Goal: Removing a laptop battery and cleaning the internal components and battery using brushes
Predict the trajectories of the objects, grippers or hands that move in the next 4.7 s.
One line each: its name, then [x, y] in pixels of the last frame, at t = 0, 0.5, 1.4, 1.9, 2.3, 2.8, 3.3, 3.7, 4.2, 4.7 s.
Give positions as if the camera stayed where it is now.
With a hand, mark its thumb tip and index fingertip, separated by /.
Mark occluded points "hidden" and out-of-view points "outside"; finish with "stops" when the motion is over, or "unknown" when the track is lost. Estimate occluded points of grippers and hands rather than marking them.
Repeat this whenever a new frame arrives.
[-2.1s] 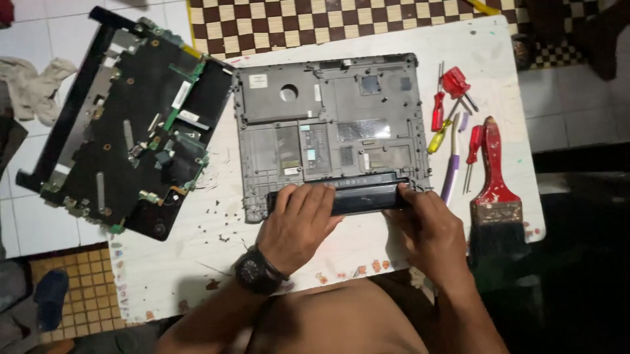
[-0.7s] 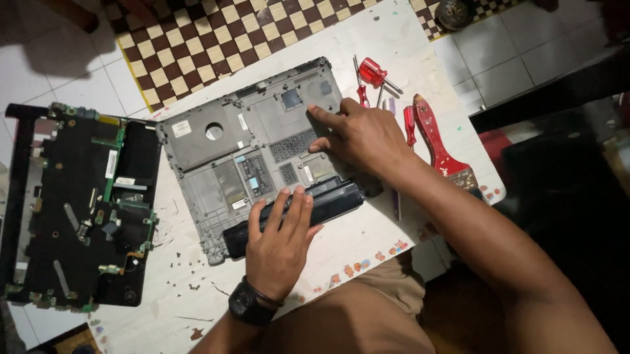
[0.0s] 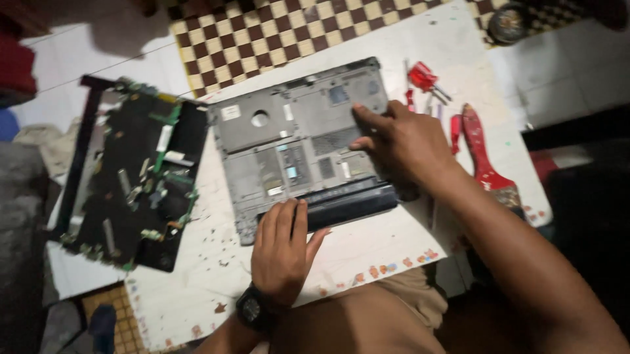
long screwdriver with red and black handle: hidden hidden [445, 98] [409, 194] [400, 199] [383, 193] [371, 153] [428, 147] [426, 189] [412, 174]
left hand: [330, 227]/[302, 203] [325, 229]/[301, 207] [347, 220]/[337, 192] [347, 222]/[338, 193] [346, 220]/[337, 193] [343, 221]/[337, 194] [344, 220]/[335, 194] [345, 220]/[335, 194] [347, 220]/[337, 195] [350, 216]/[336, 196]
right hand: [355, 141]/[357, 104] [355, 144]/[355, 110] [435, 105]/[429, 57] [403, 196]/[420, 183] [387, 204]/[402, 195] [368, 195]/[386, 192] [352, 156]/[369, 145] [414, 139]/[431, 135] [416, 184]/[431, 182] [391, 172]/[415, 169]

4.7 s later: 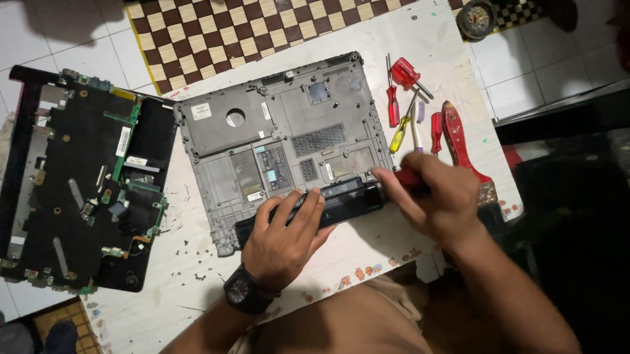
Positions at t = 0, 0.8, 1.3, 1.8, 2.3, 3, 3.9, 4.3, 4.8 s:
gray laptop bottom case with black battery: [285, 150] [285, 151] [290, 148] [289, 148] [289, 149] [292, 148] [322, 142] [317, 147] [300, 149]
long screwdriver with red and black handle: [400, 178] [439, 152] [421, 180] [410, 174] [398, 142] [477, 192] [513, 200] [449, 201] [437, 199]
left hand: [335, 222]/[321, 202] [335, 223]/[319, 201] [337, 222]/[322, 200] [337, 222]/[322, 200] [337, 222]/[321, 199] [340, 228]/[314, 193] [345, 234]/[320, 192] [334, 238]/[308, 198] [305, 213]/[311, 187]
right hand: [378, 176]/[402, 173] [430, 134]/[446, 138] [411, 168]/[428, 173] [390, 165]/[407, 170] [375, 135]/[394, 145] [500, 169]/[500, 178] [536, 187]/[524, 191] [434, 196]/[415, 178] [408, 200]/[399, 177]

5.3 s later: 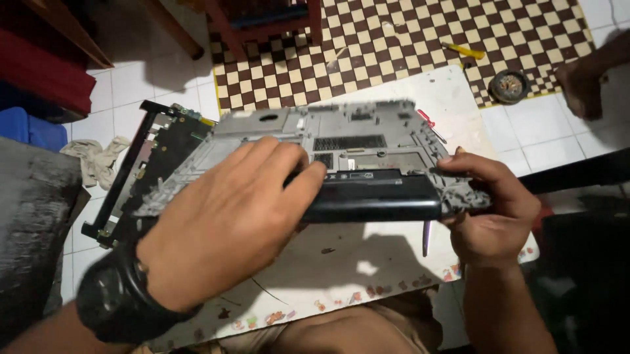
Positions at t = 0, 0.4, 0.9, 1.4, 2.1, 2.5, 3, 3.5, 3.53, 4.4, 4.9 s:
gray laptop bottom case with black battery: [320, 159] [339, 172] [331, 211] [323, 251] [348, 274] [353, 277] [365, 279] [369, 282] [369, 282] [361, 282] [363, 278]
long screwdriver with red and black handle: [470, 203] [517, 183] [516, 177] [468, 182] hidden hidden hidden hidden hidden hidden hidden
left hand: [291, 184]/[310, 169] [321, 210]/[312, 185] [337, 190]/[308, 186] [324, 178]/[285, 201] [311, 153]/[348, 150] [309, 163]/[352, 157] [267, 193]/[316, 201] [277, 234]/[283, 220] [276, 235]/[283, 221] [256, 240]/[280, 220] [220, 234]/[264, 216]
right hand: [449, 218]/[452, 163] [485, 185]/[476, 149] [481, 152]/[478, 174] [438, 160]/[437, 199] [425, 172]/[420, 178] [441, 179]/[433, 188] [467, 187]/[467, 215] [486, 196]/[478, 210] [485, 196]/[478, 207] [475, 208]/[477, 222] [489, 200]/[481, 190]

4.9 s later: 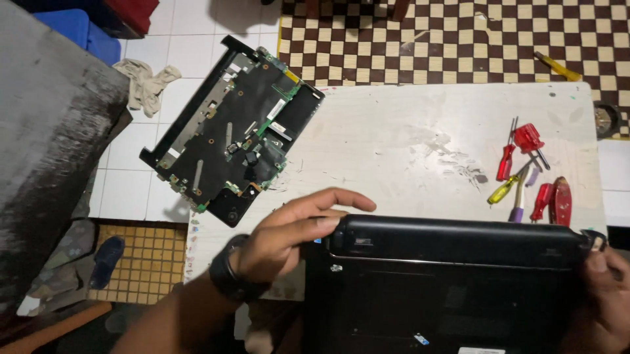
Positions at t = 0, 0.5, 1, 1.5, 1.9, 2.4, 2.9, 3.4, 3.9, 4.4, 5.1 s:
gray laptop bottom case with black battery: [443, 300] [452, 299] [453, 298] [442, 295] [437, 293] [449, 273] [418, 252] [418, 186] [403, 181] [399, 183] [395, 175]
long screwdriver with red and black handle: hidden hidden outside hidden hidden hidden hidden [558, 263] [519, 253] [499, 265] [488, 276]
left hand: [331, 221]/[370, 209] [349, 239]/[376, 217] [362, 241]/[360, 223] [339, 231]/[355, 208] [363, 223]/[357, 215] [358, 253]/[354, 218] [353, 303]/[382, 320] [357, 275]/[373, 266] [332, 237]/[354, 222] [353, 236]/[361, 227] [359, 245]/[356, 220]
right hand: [596, 253]/[585, 238] [609, 254]/[595, 250] [612, 274]/[623, 247] [577, 239]/[575, 219] [567, 240]/[557, 222] [612, 272]/[624, 245] [598, 310]/[592, 239] [514, 237]/[531, 236] [487, 225]/[501, 231] [462, 245]/[481, 243] [450, 260]/[474, 236]

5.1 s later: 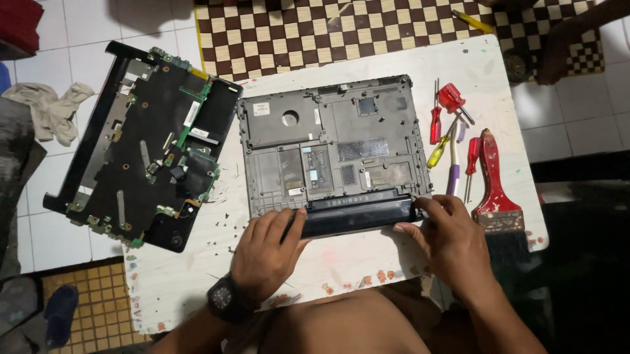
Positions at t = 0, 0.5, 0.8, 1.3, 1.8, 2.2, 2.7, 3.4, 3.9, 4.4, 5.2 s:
long screwdriver with red and black handle: [435, 237] [429, 247] [425, 254] [413, 247] [411, 243] [376, 232] [373, 230] [383, 231] hidden hidden hidden
left hand: [312, 236]/[302, 212] [317, 240]/[304, 206] [338, 172]/[353, 146] [343, 166]/[359, 143] [344, 167]/[360, 143] [344, 166]/[360, 144] [344, 165]/[358, 145] [345, 164]/[359, 144] [303, 189]/[305, 160] [278, 223]/[294, 211] [278, 234]/[292, 217]
right hand: [400, 229]/[418, 200] [374, 240]/[390, 207] [343, 236]/[342, 206] [355, 237]/[341, 212] [345, 234]/[333, 214] [297, 234]/[297, 214] [303, 237]/[298, 220] [307, 238]/[302, 209] [357, 235]/[366, 187] [363, 234]/[366, 190] [372, 239]/[371, 184]

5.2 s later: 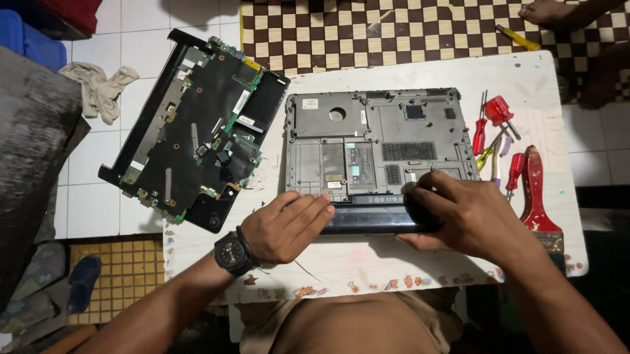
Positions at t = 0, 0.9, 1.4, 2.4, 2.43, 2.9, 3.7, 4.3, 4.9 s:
long screwdriver with red and black handle: hidden hidden hidden hidden hidden [502, 244] [493, 255] [495, 253] hidden
left hand: [317, 223]/[331, 209] [323, 221]/[332, 209] [325, 228]/[334, 211] [345, 240]/[337, 211] [345, 242]/[337, 211] [366, 285]/[344, 210] [394, 302]/[354, 216] [395, 298]/[352, 216] [401, 303]/[365, 214]
right hand: [403, 241]/[409, 186] [402, 242]/[406, 188] [399, 239]/[407, 200] [389, 241]/[397, 205] [389, 241]/[398, 205] [387, 261]/[410, 208] [394, 242]/[418, 213] [394, 241]/[420, 214] [441, 248]/[475, 211]

